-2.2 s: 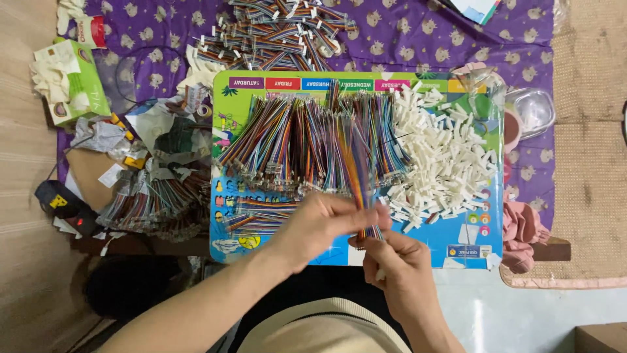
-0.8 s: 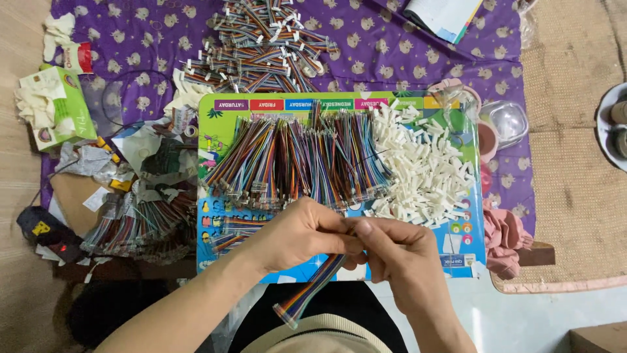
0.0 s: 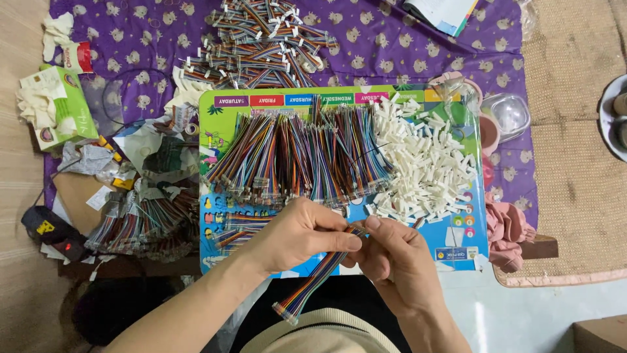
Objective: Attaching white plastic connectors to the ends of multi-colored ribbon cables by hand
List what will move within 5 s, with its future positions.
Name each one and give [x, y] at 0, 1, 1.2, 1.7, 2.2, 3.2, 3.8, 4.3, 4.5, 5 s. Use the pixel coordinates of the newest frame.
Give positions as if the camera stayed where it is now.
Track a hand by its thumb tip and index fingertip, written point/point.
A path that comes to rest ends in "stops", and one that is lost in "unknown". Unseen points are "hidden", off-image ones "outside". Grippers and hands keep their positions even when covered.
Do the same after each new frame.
multi-colored ribbon cable: [325, 268] [326, 239] [325, 234] [321, 237] [315, 242] [300, 264] [299, 265] [303, 254] [304, 252] [308, 257]
handful of white plastic connectors: hidden hidden [385, 274] [375, 248] [364, 247] [366, 245] [373, 253] [376, 251] [377, 246] [375, 251]
white plastic connector: hidden hidden hidden hidden hidden hidden [355, 233] [348, 242] [348, 247] [347, 251]
left hand: [361, 244]/[343, 259] [362, 236]/[353, 259] [359, 234]/[363, 244] [348, 240]/[350, 252] [344, 247]/[346, 263] [344, 248]/[346, 263] [336, 247]/[340, 259] [345, 258]/[345, 271] [344, 260]/[344, 275] [341, 268]/[341, 281]
right hand: [370, 219]/[381, 267] [372, 222]/[357, 225] [384, 215]/[358, 216] [380, 228]/[359, 211] [356, 226]/[349, 213] [353, 245]/[347, 212] [370, 227]/[358, 227] [352, 248]/[348, 242] [358, 240]/[344, 247] [355, 260]/[349, 253]

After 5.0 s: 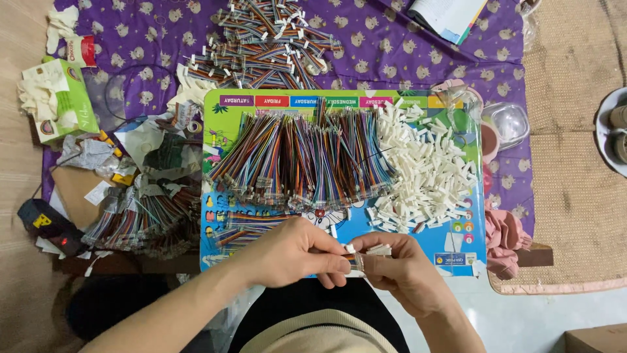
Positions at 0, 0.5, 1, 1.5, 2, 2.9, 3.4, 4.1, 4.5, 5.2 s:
multi-colored ribbon cable: [313, 255] [296, 266] [296, 268] [290, 272] [292, 273] [301, 285] [307, 280] [330, 281] [332, 255] [339, 255]
handful of white plastic connectors: [379, 251] [381, 254] [374, 259] [376, 261] [375, 265] [368, 273] [386, 271] [380, 271] [377, 262] [373, 256]
white plastic connector: [351, 250] [356, 257] [348, 262] [347, 262] [349, 265] [344, 272] [359, 273] [358, 269] [353, 257] [350, 252]
left hand: [348, 266]/[347, 279] [344, 268]/[338, 279] [333, 272]/[324, 283] [334, 275]/[328, 281] [337, 275]/[327, 284] [331, 279]/[320, 298] [342, 268]/[331, 284] [350, 274]/[333, 293] [342, 262]/[322, 276] [338, 263]/[332, 260]
right hand: [359, 259]/[353, 253] [362, 264]/[357, 255] [353, 267]/[349, 260] [349, 266]/[348, 263] [348, 270]/[351, 268] [342, 274]/[341, 276] [362, 273]/[358, 273] [354, 273]/[359, 276] [354, 261]/[352, 257] [354, 253]/[353, 255]

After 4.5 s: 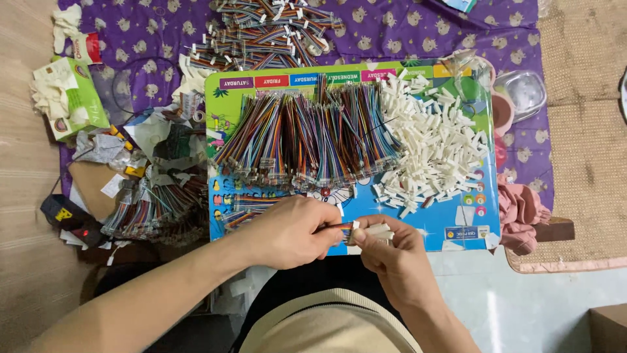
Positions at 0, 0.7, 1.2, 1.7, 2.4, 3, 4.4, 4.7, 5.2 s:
multi-colored ribbon cable: [333, 227] [340, 227] [338, 231] [263, 215] [265, 208] hidden hidden hidden hidden
multi-colored ribbon cable: hidden hidden hidden hidden [410, 124] [380, 171] [339, 250] [336, 247] [336, 244]
handful of white plastic connectors: [379, 233] [376, 228] [371, 228] [373, 235] [385, 244] [398, 255] [423, 214] stops
white plastic connector: [355, 228] [351, 223] [346, 226] [317, 218] hidden hidden hidden hidden hidden
left hand: [342, 233]/[323, 247] [338, 233]/[332, 230] [334, 236]/[333, 231] [301, 217]/[301, 212] [353, 168]/[351, 148] [393, 202]/[410, 206] [385, 221]/[367, 232] [377, 221]/[372, 222] [378, 223]/[377, 224]
right hand: [356, 232]/[354, 229] [356, 226]/[355, 228] [350, 228]/[351, 230] [366, 207]/[354, 225] [444, 150]/[439, 149] [389, 220]/[404, 253] [390, 190]/[383, 214] [390, 195]/[398, 232] [384, 195]/[380, 215]

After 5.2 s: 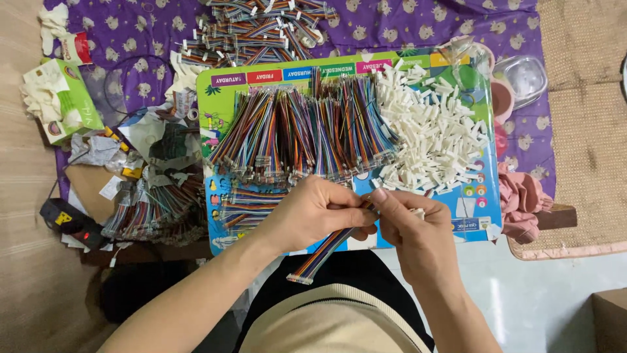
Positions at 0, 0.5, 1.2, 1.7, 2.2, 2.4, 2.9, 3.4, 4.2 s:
multi-colored ribbon cable: [331, 243] [318, 246] [295, 236] [294, 236] [294, 238] [296, 238] [294, 236] [292, 235] [289, 238]
handful of white plastic connectors: [416, 213] [391, 235] [391, 252] [396, 258] [393, 233] [390, 233] [390, 234] [387, 235] [385, 237]
white plastic connector: hidden hidden [363, 223] [363, 230] [363, 229] [361, 232] [362, 234] [359, 236] [356, 240]
left hand: [373, 221]/[373, 222] [362, 231]/[363, 244] [344, 236]/[336, 248] [347, 242]/[336, 249] [347, 242]/[333, 247] [347, 242]/[334, 250] [345, 245]/[333, 253] [343, 245]/[332, 254] [340, 248]/[329, 257]
right hand: [380, 191]/[376, 212] [368, 209]/[354, 188] [370, 228]/[363, 221] [372, 235]/[366, 228] [366, 234]/[364, 231] [361, 239]/[362, 236] [368, 242]/[364, 235] [365, 242]/[361, 236] [361, 247]/[358, 240]

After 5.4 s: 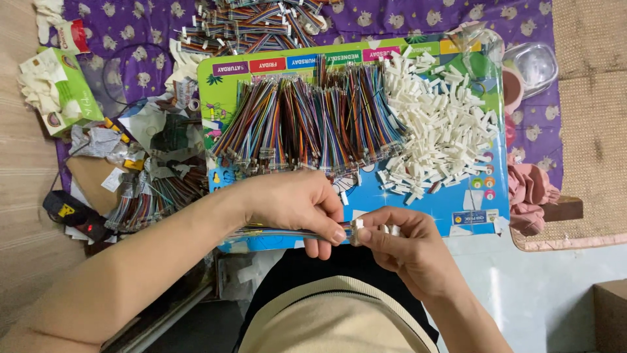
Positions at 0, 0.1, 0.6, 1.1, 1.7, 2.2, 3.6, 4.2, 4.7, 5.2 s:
multi-colored ribbon cable: [292, 232] [291, 235] [300, 242] [315, 249] [336, 225] [279, 204] [261, 207] hidden hidden hidden
multi-colored ribbon cable: hidden hidden hidden hidden hidden hidden [377, 152] [348, 185] [342, 241] [342, 246]
white plastic connector: [358, 228] [358, 225] [362, 239] [357, 237] [356, 223] [321, 205] hidden hidden hidden hidden
left hand: [344, 242]/[329, 246] [345, 239]/[329, 244] [344, 242]/[335, 256] [345, 244]/[331, 259] [344, 228]/[329, 245] [297, 202]/[295, 190] [371, 197]/[361, 204] [357, 128]/[370, 135] [385, 213]/[375, 222] [382, 214]/[374, 228]
right hand: [362, 235]/[361, 230] [358, 229]/[360, 229] [365, 244]/[363, 241] [352, 243]/[356, 246] [355, 228]/[356, 227] [369, 203]/[356, 214] [362, 213]/[374, 242] [349, 243]/[331, 255] [400, 177]/[418, 225] [388, 188]/[400, 218]

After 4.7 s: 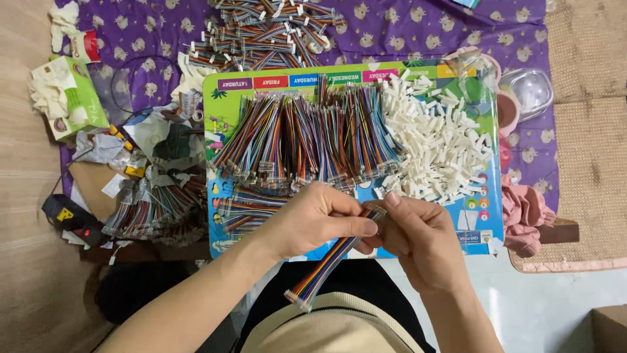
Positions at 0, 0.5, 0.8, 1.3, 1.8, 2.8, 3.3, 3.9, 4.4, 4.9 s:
multi-colored ribbon cable: [334, 256] [334, 261] [330, 261] [320, 258] [310, 247] [292, 249] [292, 248] [299, 254] [304, 258] [316, 257]
handful of white plastic connectors: hidden hidden hidden hidden [384, 241] [383, 260] [385, 258] [392, 241] [381, 249] [381, 252]
white plastic connector: hidden hidden hidden hidden hidden [361, 239] [357, 241] [355, 241] [346, 246] [349, 244]
left hand: [376, 230]/[367, 239] [374, 231]/[366, 244] [377, 227]/[376, 239] [371, 227]/[365, 241] [351, 216]/[355, 228] [346, 250]/[338, 261] [344, 251]/[330, 262] [342, 254]/[332, 264] [336, 257]/[326, 268] [339, 253]/[327, 272]
right hand: [392, 195]/[409, 243] [381, 205]/[392, 235] [382, 205]/[380, 221] [390, 204]/[404, 250] [396, 219]/[368, 194] [367, 240]/[357, 232] [365, 243]/[357, 237] [359, 243]/[360, 244] [344, 250]/[345, 252] [347, 249]/[349, 251]

